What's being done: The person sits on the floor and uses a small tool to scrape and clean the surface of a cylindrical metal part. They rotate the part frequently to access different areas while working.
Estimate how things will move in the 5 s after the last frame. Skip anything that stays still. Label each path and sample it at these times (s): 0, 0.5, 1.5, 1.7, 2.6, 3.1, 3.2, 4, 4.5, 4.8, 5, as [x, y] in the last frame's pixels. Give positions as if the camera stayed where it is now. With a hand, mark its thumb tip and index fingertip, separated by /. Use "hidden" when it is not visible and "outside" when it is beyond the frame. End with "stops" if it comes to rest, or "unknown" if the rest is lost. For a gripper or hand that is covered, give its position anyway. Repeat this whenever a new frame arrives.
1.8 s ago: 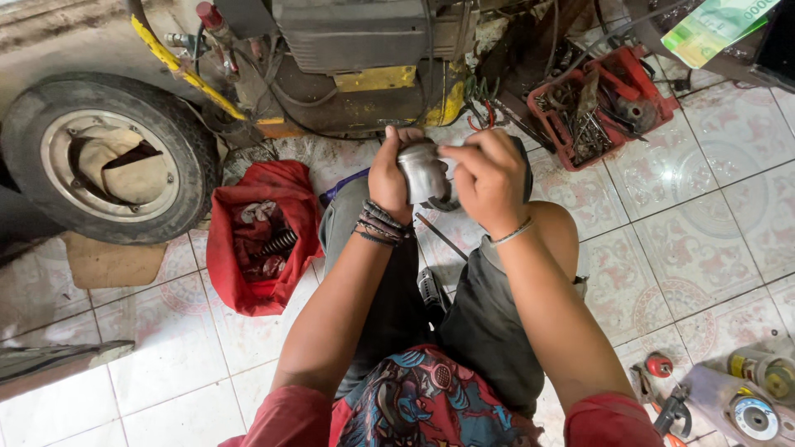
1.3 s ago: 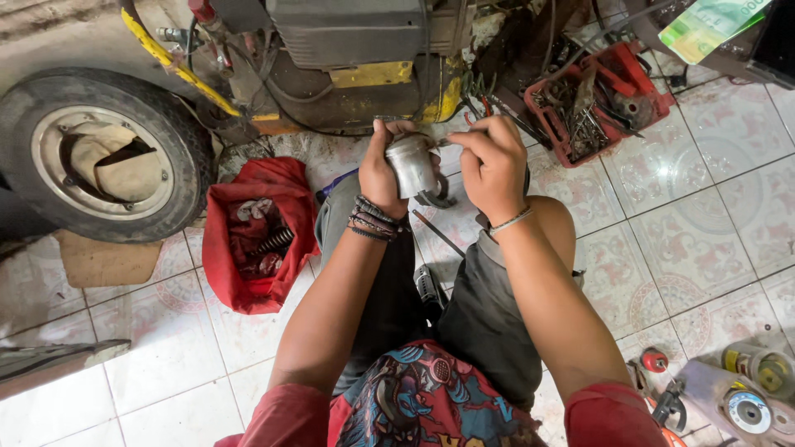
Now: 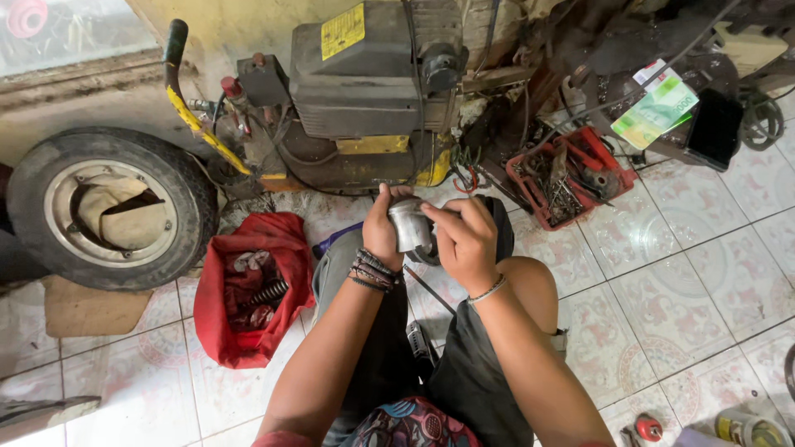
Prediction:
small flat scraper: [424, 212] [424, 212] [451, 197] [444, 196] [426, 201] [421, 208] [438, 203] [439, 199] [438, 203] [427, 209] [437, 203]
left hand: [382, 186]/[410, 191] [383, 187]/[413, 192] [380, 185]/[410, 189] [399, 189]/[410, 190] [391, 189]/[413, 188] [386, 188]/[412, 190] [382, 187]/[411, 189] [387, 186]/[416, 189] [386, 188]/[411, 192] [393, 190]/[415, 192] [384, 187]/[407, 190]
right hand: [447, 213]/[421, 207] [447, 212]/[426, 209] [468, 203]/[453, 198] [461, 203]/[448, 193] [447, 206]/[427, 196] [443, 209]/[423, 207] [463, 204]/[442, 201] [465, 199]/[445, 195] [466, 202]/[444, 200] [452, 207]/[429, 206] [465, 204]/[442, 200]

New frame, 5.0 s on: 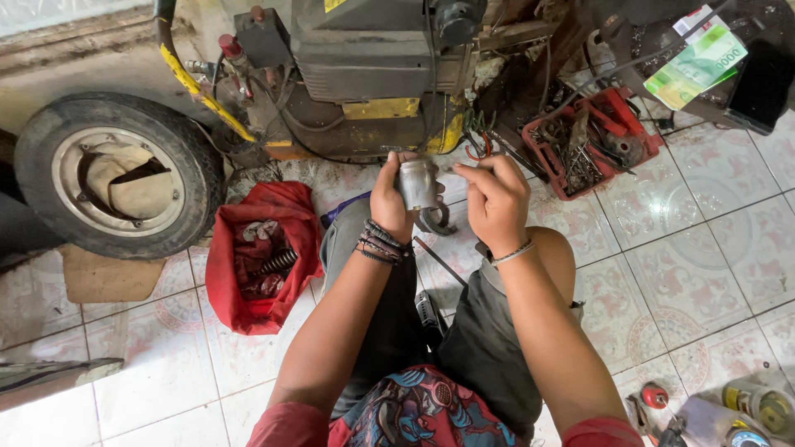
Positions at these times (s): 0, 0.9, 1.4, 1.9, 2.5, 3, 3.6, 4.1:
silver metal piston: [419, 184] [410, 182] [412, 185] [410, 185] [416, 185] [407, 183] [406, 183] [398, 183]
small flat scraper: [450, 171] [449, 168] [449, 169] [449, 164] [444, 164] [443, 164] [435, 164] [442, 164]
left hand: [393, 155]/[418, 157] [384, 157]/[408, 156] [386, 156]/[413, 157] [384, 156]/[412, 157] [391, 154]/[416, 156] [380, 154]/[406, 154] [378, 156]/[406, 156] [371, 155]/[401, 155]
right hand: [479, 172]/[455, 168] [477, 167]/[454, 164] [478, 169]/[454, 165] [478, 168]/[455, 162] [474, 169]/[449, 161] [472, 169]/[448, 161] [464, 169]/[440, 160] [470, 168]/[448, 161]

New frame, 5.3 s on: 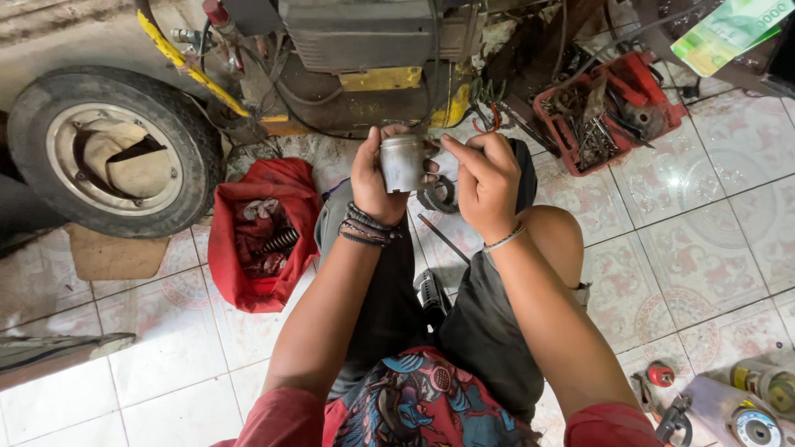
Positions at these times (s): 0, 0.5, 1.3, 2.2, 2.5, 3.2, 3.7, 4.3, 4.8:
small flat scraper: [437, 143] [439, 148] [424, 155] [446, 139] [442, 145] [454, 141] [453, 136] [445, 138] [451, 132]
right hand: [470, 150]/[444, 140] [474, 153]/[444, 145] [453, 154]/[427, 152] [477, 145]/[451, 137] [474, 143]/[449, 142] [485, 148]/[458, 140] [484, 141]/[462, 135] [476, 141]/[452, 134] [486, 136]/[459, 130]

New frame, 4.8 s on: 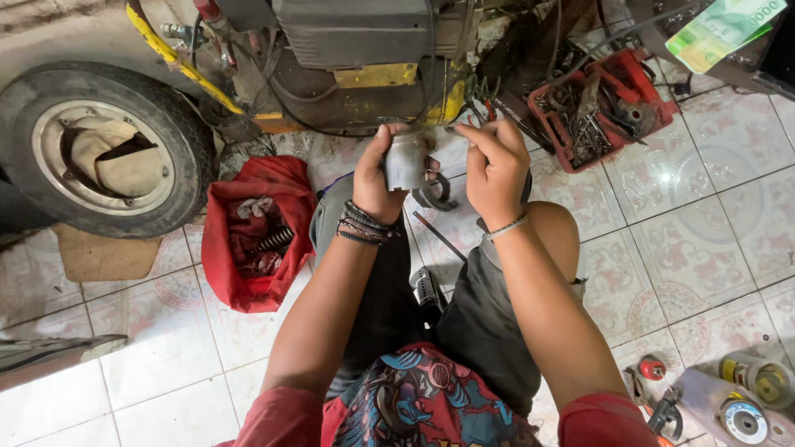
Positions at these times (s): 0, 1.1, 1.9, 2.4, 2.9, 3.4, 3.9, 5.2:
silver metal piston: [406, 161] [406, 159] [427, 170] [437, 170] stops
small flat scraper: [450, 129] [448, 128] [450, 151] [461, 151] [461, 155] [463, 158] [466, 150] [459, 156]
left hand: [383, 130]/[410, 130] [379, 126]/[411, 125] [415, 139]/[431, 132] [432, 140]/[440, 135] [423, 136]/[436, 134] [437, 138]/[444, 138] [436, 140]/[438, 140] [439, 139]/[446, 145]
right hand: [485, 134]/[458, 128] [478, 134]/[455, 125] [461, 151]/[445, 146] [482, 152]/[466, 145] [481, 155]/[473, 152] [478, 158]/[466, 152] [482, 150]/[473, 143] [467, 156]/[468, 154]

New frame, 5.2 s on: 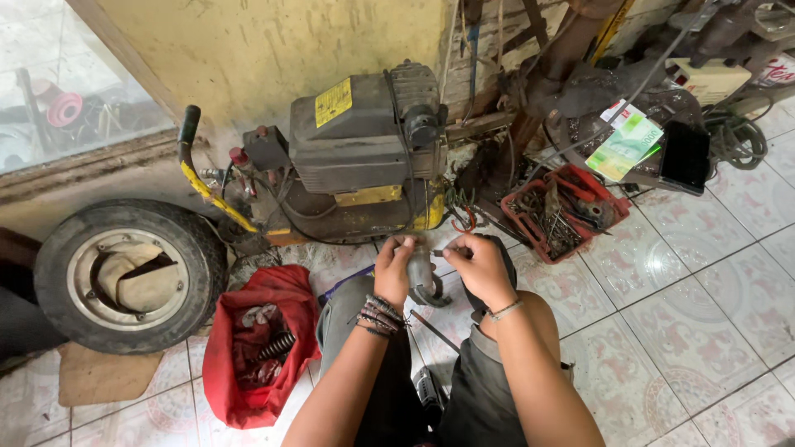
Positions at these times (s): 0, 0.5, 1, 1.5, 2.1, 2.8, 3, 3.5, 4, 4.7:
small flat scraper: [439, 253] [438, 253] [438, 257] [438, 251] [437, 253] [439, 256] [435, 253] [435, 249] [452, 238] [452, 244]
left hand: [419, 241]/[426, 245] [415, 241]/[420, 243] [420, 244]/[423, 245] [422, 244]/[424, 246] [421, 245]/[421, 244] [416, 242]/[420, 243] [414, 243]/[418, 244] [415, 242]/[418, 243] [406, 240]/[415, 239] [402, 238]/[413, 239]
right hand: [445, 253]/[446, 252] [446, 250]/[443, 249] [444, 253]/[443, 252] [445, 246]/[445, 248] [445, 249]/[445, 250] [445, 255]/[446, 253] [435, 249]/[440, 252] [441, 245]/[446, 250] [467, 236]/[452, 235] [459, 235]/[458, 231]

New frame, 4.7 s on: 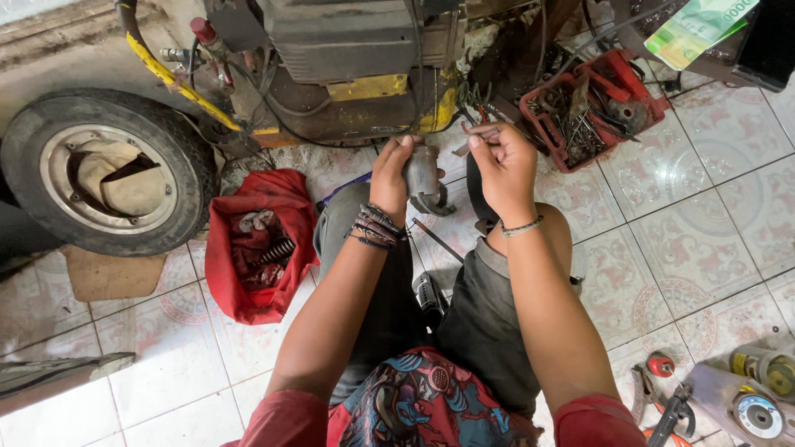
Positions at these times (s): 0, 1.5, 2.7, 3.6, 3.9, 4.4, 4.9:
small flat scraper: [465, 148] [428, 156] [433, 159] [440, 152] [438, 151] [449, 145] [439, 156]
right hand: [474, 137]/[473, 132] [435, 152]/[429, 151] [441, 154]/[434, 155] [454, 149]/[445, 149] [450, 150]/[444, 149] [461, 149]/[455, 145] [449, 154]/[443, 153]

